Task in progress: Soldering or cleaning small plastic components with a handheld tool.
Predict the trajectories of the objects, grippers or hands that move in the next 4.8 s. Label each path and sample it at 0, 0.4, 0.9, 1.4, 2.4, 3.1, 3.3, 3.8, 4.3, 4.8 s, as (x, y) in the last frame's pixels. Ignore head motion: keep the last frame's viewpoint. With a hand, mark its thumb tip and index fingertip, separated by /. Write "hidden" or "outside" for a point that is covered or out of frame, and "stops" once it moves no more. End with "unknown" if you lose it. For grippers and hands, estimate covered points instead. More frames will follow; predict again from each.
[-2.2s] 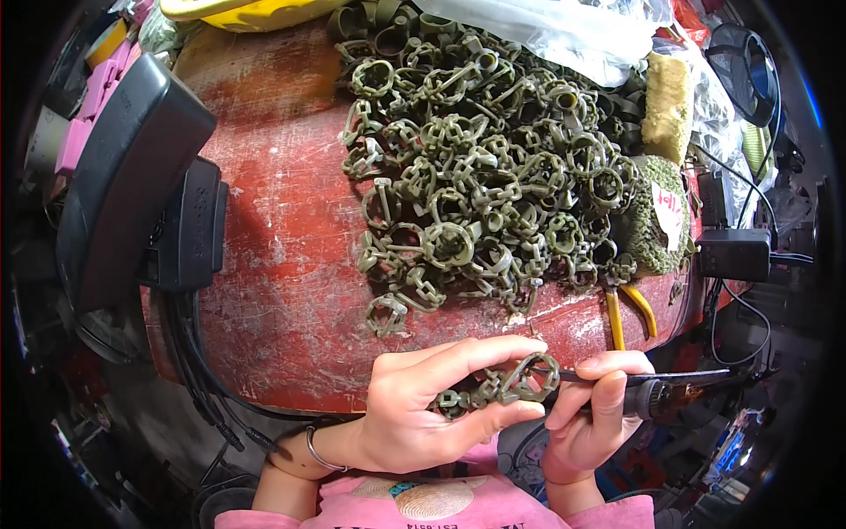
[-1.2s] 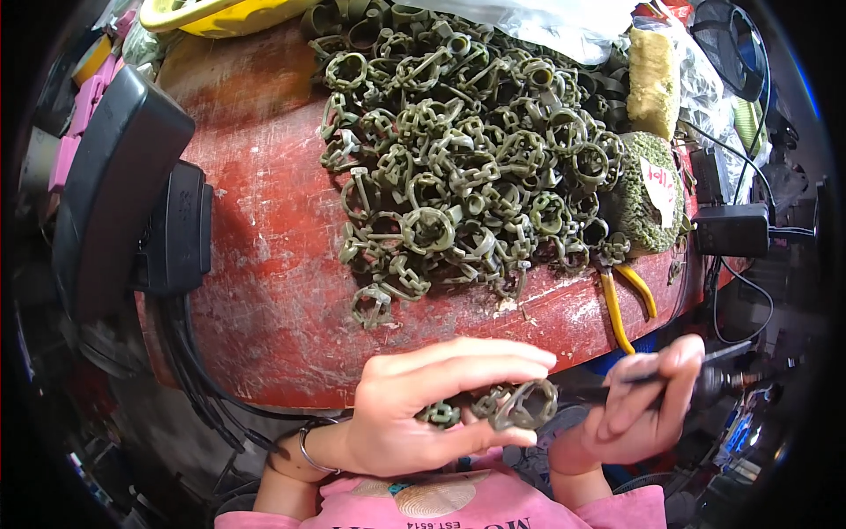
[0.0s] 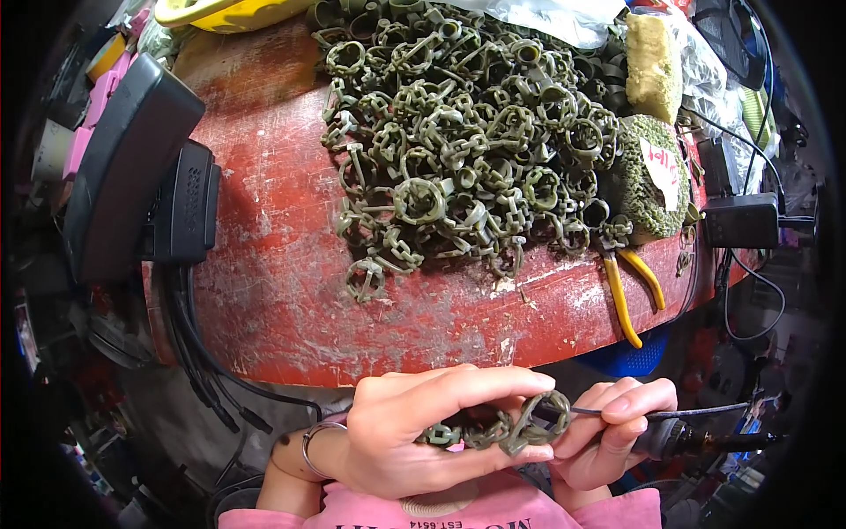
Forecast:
bunch of olive-green plastic ring pieces: (500, 428) (501, 419) (501, 417) (500, 420) (505, 413) stops
thin flat metal blade: (650, 415) (650, 405) (644, 408) (639, 415) (635, 426) (637, 415) stops
black-handled soldering iron: (674, 438) (670, 429) (665, 432) (660, 440) (650, 456) (656, 443) stops
left hand: (540, 451)/(533, 383) (542, 447)/(531, 374) (536, 436)/(542, 362) (539, 440)/(545, 365) (545, 429)/(545, 363) (545, 428)/(545, 361) (548, 430)/(546, 361) (544, 431)/(542, 364) (544, 426)/(534, 362) (544, 426)/(541, 364)
right hand: (640, 429)/(613, 407) (638, 416)/(609, 402) (635, 418)/(606, 400) (622, 432)/(601, 402) (615, 441)/(603, 405) (618, 428)/(606, 399) (604, 431)/(603, 405) (592, 434)/(603, 401) (599, 433)/(602, 399) (603, 429)/(603, 401)

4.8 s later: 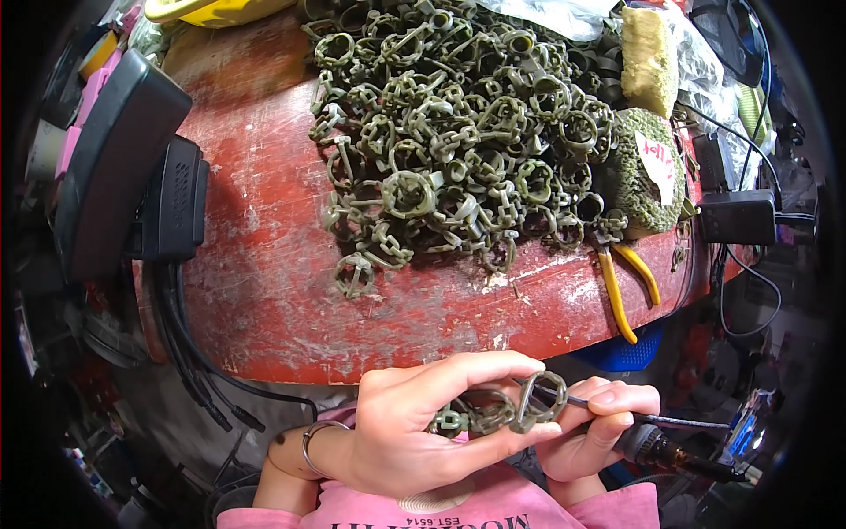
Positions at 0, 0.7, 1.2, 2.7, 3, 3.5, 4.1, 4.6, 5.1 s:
bunch of olive-green plastic ring pieces: (497, 409) (499, 409) (499, 409) (500, 401) (512, 423) (500, 444) (506, 437) (507, 427) (514, 423)
thin flat metal blade: (629, 415) (630, 411) (640, 403) (635, 372) (649, 364) (664, 412) (649, 421) (659, 410) (659, 421)
black-handled soldering iron: (650, 446) (653, 441) (650, 434) (656, 392) (643, 392) (681, 433) (670, 444) (682, 430) (676, 442)
left hand: (537, 423)/(533, 360) (537, 424)/(532, 363) (540, 427)/(531, 367) (537, 427)/(545, 360) (538, 453)/(555, 394) (531, 457)/(545, 405) (527, 449)/(545, 396) (529, 442)/(547, 383) (531, 442)/(575, 383)
right hand: (597, 426)/(597, 397) (602, 432)/(600, 394) (612, 418)/(587, 398) (641, 378)/(597, 374) (606, 371)/(571, 348) (689, 416)/(643, 415) (652, 433)/(613, 420) (687, 410)/(641, 413) (669, 436)/(624, 413)

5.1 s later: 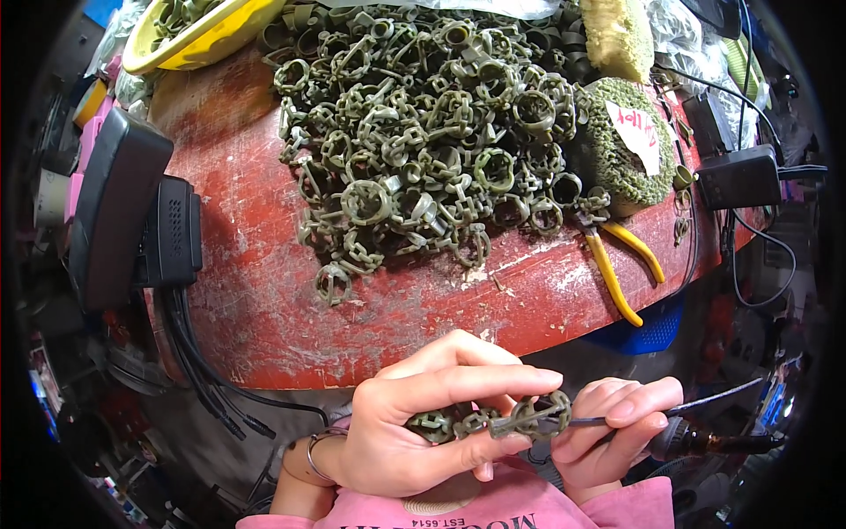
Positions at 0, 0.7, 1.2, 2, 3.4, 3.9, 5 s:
bunch of olive-green plastic ring pieces: (492, 421) (487, 418) (484, 409) (472, 378) (458, 424) (459, 410) (484, 426)
thin flat metal blade: (656, 414) (649, 411) (651, 404) (625, 366) (599, 374) (606, 367) (613, 366)
black-handled soldering iron: (677, 438) (668, 442) (669, 433) (616, 422) (618, 408) stops
left hand: (515, 439)/(553, 377) (525, 438)/(535, 382) (518, 412)/(529, 380) (495, 383)/(497, 353) (497, 426)/(501, 400) (503, 419)/(493, 398) (494, 428)/(500, 419)
right hand: (666, 431)/(619, 406) (651, 434)/(617, 399) (657, 415)/(617, 389) (558, 399)/(538, 384) (563, 425)/(534, 395) (540, 413)/(530, 387) (553, 405)/(528, 406)

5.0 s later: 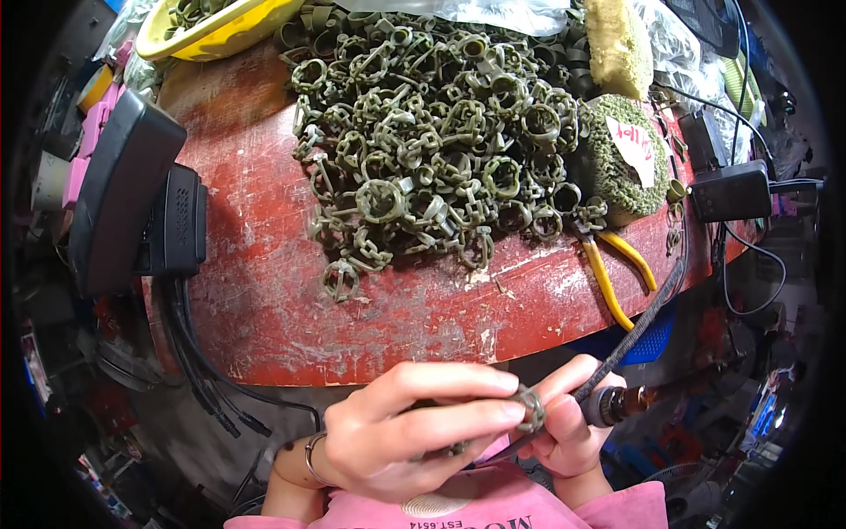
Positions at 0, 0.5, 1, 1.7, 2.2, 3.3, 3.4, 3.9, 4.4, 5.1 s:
bunch of olive-green plastic ring pieces: (489, 421) (480, 439) (472, 415) (451, 400) (442, 389) (443, 370) (440, 370) (445, 373) stops
thin flat metal blade: (611, 362) (635, 379) (611, 361) (563, 365) (635, 394) (624, 397) (615, 413) (628, 403) (620, 414) (620, 412)
black-handled soldering iron: (616, 405) (652, 405) (622, 398) (593, 384) (666, 414) (650, 425) (639, 438) (647, 433) (634, 443) (631, 440)
left hand: (499, 422)/(507, 411) (499, 433)/(497, 420) (506, 412)/(497, 385) (507, 431)/(493, 372) (490, 408)/(489, 368) (496, 374)/(502, 361) (494, 373)/(501, 360) (502, 380)/(506, 364) stops
right hand: (554, 400)/(529, 403) (615, 404)/(581, 398) (542, 412)/(535, 393) (523, 412)/(514, 391) (648, 409)/(607, 383) (610, 409)/(607, 379) (591, 422)/(592, 392) (608, 411)/(597, 381) (592, 421)/(593, 388) (588, 425)/(589, 391)

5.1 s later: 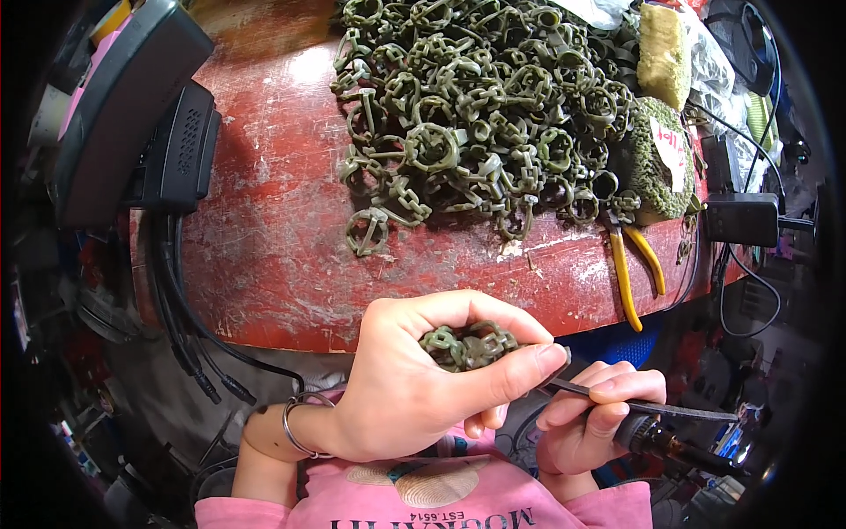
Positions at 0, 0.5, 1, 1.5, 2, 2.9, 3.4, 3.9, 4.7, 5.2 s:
bunch of olive-green plastic ring pieces: (477, 346) (478, 346) (479, 345) (478, 341) (479, 340) (478, 337) (478, 336) (479, 334) (471, 322) (417, 302)
thin flat metal blade: (640, 406) (638, 411) (639, 408) (635, 419) (634, 412) (644, 401) (642, 406) (638, 402) (659, 374) (583, 375)
black-handled soldering iron: (648, 435) (640, 441) (642, 439) (628, 446) (630, 438) (637, 428) (632, 432) (635, 432) (636, 385) (565, 356)
right hand: (609, 417)/(609, 383) (596, 416)/(604, 388) (602, 413)/(606, 385) (579, 409)/(596, 383) (590, 403)/(598, 376) (608, 396)/(603, 365) (598, 399)/(582, 379) (603, 397)/(606, 371) (595, 347)/(638, 337) (517, 389)/(546, 332)

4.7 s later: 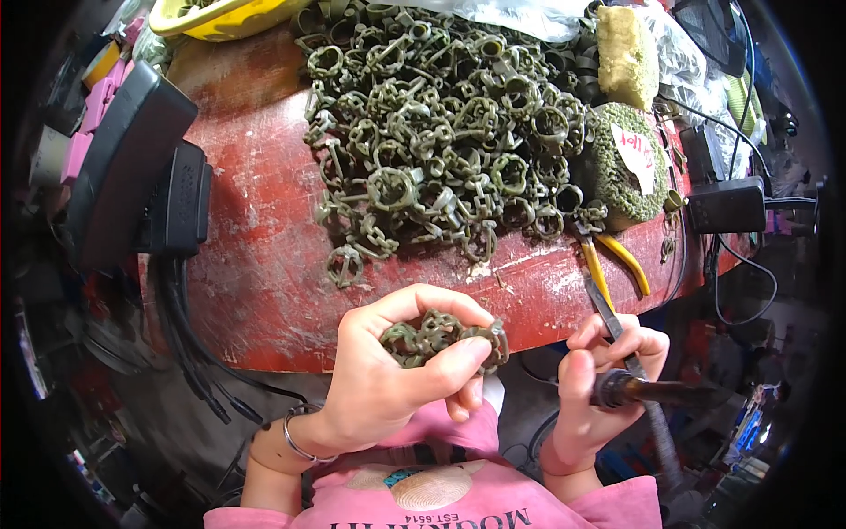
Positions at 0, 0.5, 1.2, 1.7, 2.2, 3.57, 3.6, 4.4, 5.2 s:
bunch of olive-green plastic ring pieces: (444, 340) (391, 325) (384, 315) (382, 312) (380, 312) (440, 388) (439, 389) (456, 390) (440, 389)
thin flat metal blade: (638, 377) (563, 382) (558, 381) (558, 378) (558, 378) (582, 383) (582, 384) (589, 384) (567, 385)
black-handled soldering iron: (616, 389) (544, 365) (528, 360) (527, 359) (530, 358) (607, 365) (605, 366) (608, 388) (581, 397)
left hand: (474, 347)/(479, 324) (409, 333)/(425, 298) (387, 320)/(411, 281) (391, 317)/(414, 283) (386, 308)/(406, 287) (479, 403)/(470, 339) (480, 403)/(474, 338) (493, 401)/(500, 349) (474, 390)/(487, 347)
right hand: (571, 355)/(615, 342) (498, 399)/(526, 344) (497, 388)/(528, 354) (493, 389)/(527, 352) (504, 385)/(527, 354) (539, 386)/(541, 355) (538, 386)/(538, 355) (518, 396)/(532, 370) (492, 402)/(509, 374)

